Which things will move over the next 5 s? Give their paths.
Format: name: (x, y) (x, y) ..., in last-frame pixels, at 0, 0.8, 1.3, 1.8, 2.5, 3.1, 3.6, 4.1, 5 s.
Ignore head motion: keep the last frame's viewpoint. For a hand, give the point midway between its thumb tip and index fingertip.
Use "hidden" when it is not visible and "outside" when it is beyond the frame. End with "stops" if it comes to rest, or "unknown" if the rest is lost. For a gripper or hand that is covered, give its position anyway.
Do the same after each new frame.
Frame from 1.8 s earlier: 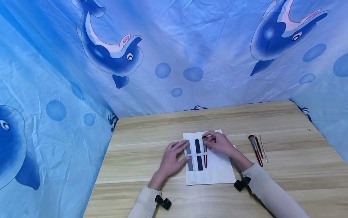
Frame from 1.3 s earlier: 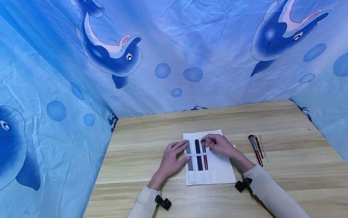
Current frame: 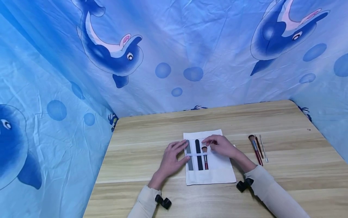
red-handled makeup brush with dark bristles: (256, 151) (256, 151) (256, 151) (256, 151) (256, 151) (254, 148) (251, 144) (244, 140) (222, 137)
right hand: (205, 145) (224, 132) (241, 129) (249, 128) (250, 137) (248, 138) (246, 133) (242, 129) (220, 123)

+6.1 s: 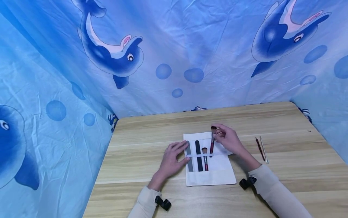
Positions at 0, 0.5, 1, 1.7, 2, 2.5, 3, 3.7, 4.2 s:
red-handled makeup brush with dark bristles: (212, 142) (211, 148) (211, 152) (211, 155) (211, 155) stops
right hand: (211, 131) (208, 137) (206, 139) (205, 144) (204, 145) (203, 146) (203, 149) (204, 147) (207, 139)

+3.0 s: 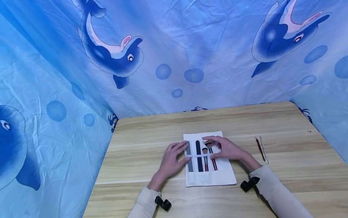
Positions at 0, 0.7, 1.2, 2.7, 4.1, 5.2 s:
thin red detail brush: (260, 150) (260, 150) (260, 150) (260, 150) (261, 147) (247, 134)
right hand: (203, 149) (204, 147) (207, 139) (253, 129) (252, 135) (245, 123)

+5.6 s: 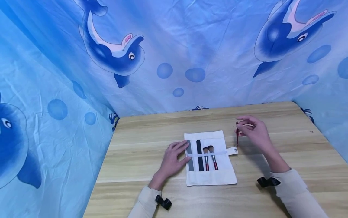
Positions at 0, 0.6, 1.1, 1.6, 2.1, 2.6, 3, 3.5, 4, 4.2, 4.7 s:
thin red detail brush: (237, 134) (224, 136) (219, 140) (217, 142) (218, 145) (218, 153) (219, 158) stops
right hand: (235, 123) (222, 124) (218, 129) (216, 132) (214, 136) (214, 142) (214, 146) (215, 150) (217, 145) (222, 141) (241, 134)

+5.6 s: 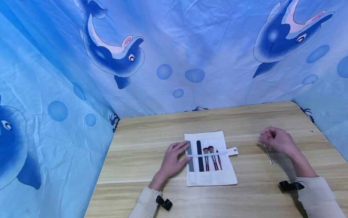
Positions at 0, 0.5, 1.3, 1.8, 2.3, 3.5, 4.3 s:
slim silver cuticle pusher: (266, 150) (267, 151) (267, 148) (258, 142) (239, 136) (223, 141) (224, 151)
right hand: (259, 138) (261, 141) (261, 137) (255, 130) (237, 125) (221, 131) (221, 141)

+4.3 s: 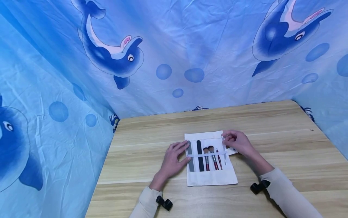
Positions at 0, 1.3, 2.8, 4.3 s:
red-handled makeup brush with brown bristles: (207, 160) (207, 160) (210, 158) (216, 153)
red-handled makeup brush with dark bristles: (214, 159) (214, 159) (216, 156) (215, 147)
thin red detail brush: (220, 160) (220, 160) (221, 156) (215, 143)
slim silver cuticle pusher: (224, 150) (223, 157) (224, 153) (213, 139)
left hand: (187, 152) (188, 152) (183, 144) (194, 168)
right hand: (221, 140) (229, 148) (229, 167) (230, 143)

